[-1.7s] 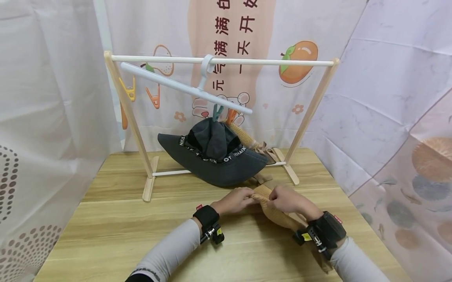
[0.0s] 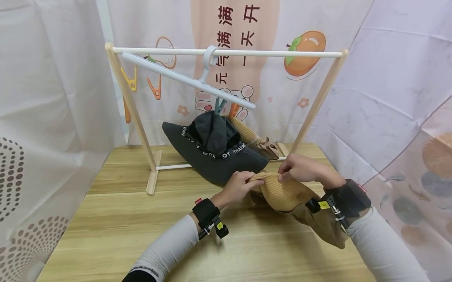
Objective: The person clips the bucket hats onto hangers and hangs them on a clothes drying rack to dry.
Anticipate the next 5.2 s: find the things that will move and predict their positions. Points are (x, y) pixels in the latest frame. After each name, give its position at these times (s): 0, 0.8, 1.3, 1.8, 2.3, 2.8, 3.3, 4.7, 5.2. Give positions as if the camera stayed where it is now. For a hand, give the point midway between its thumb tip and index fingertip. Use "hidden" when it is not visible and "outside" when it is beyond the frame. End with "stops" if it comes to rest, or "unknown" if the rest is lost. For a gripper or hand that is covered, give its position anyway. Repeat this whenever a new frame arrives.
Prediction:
tan straw bucket hat with cloth brim: (291, 201) (293, 202) (288, 205) (277, 199) (268, 193) (259, 190) (251, 188) (227, 185) (219, 185)
left hand: (261, 186) (263, 183) (260, 182) (256, 173) (253, 168) (246, 167) (238, 166) (218, 161) (210, 156)
right hand: (284, 183) (291, 180) (290, 179) (280, 173) (274, 170) (265, 171) (258, 172) (238, 165) (231, 168)

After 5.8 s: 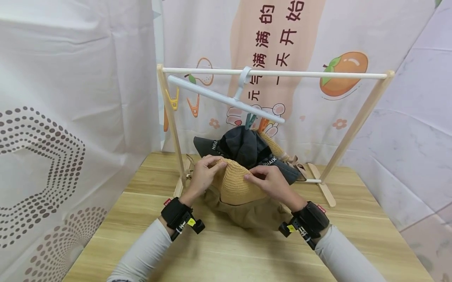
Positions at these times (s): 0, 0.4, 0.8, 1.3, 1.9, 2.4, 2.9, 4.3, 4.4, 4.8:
tan straw bucket hat with cloth brim: (239, 193) (236, 190) (234, 185) (230, 180) (226, 172) (222, 168) (217, 163) (210, 155) stops
left hand: (230, 162) (226, 158) (223, 151) (218, 144) (213, 137) (210, 132) (204, 128) (203, 123) stops
right hand: (250, 179) (246, 175) (239, 170) (236, 166) (229, 160) (224, 156) (219, 149) (195, 108) (195, 107) (197, 104)

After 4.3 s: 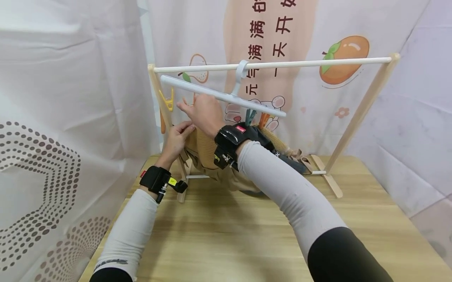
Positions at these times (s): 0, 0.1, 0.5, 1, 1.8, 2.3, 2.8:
right hand: (190, 107) (190, 106) (192, 103) (198, 106) (197, 111) (199, 116) (200, 118)

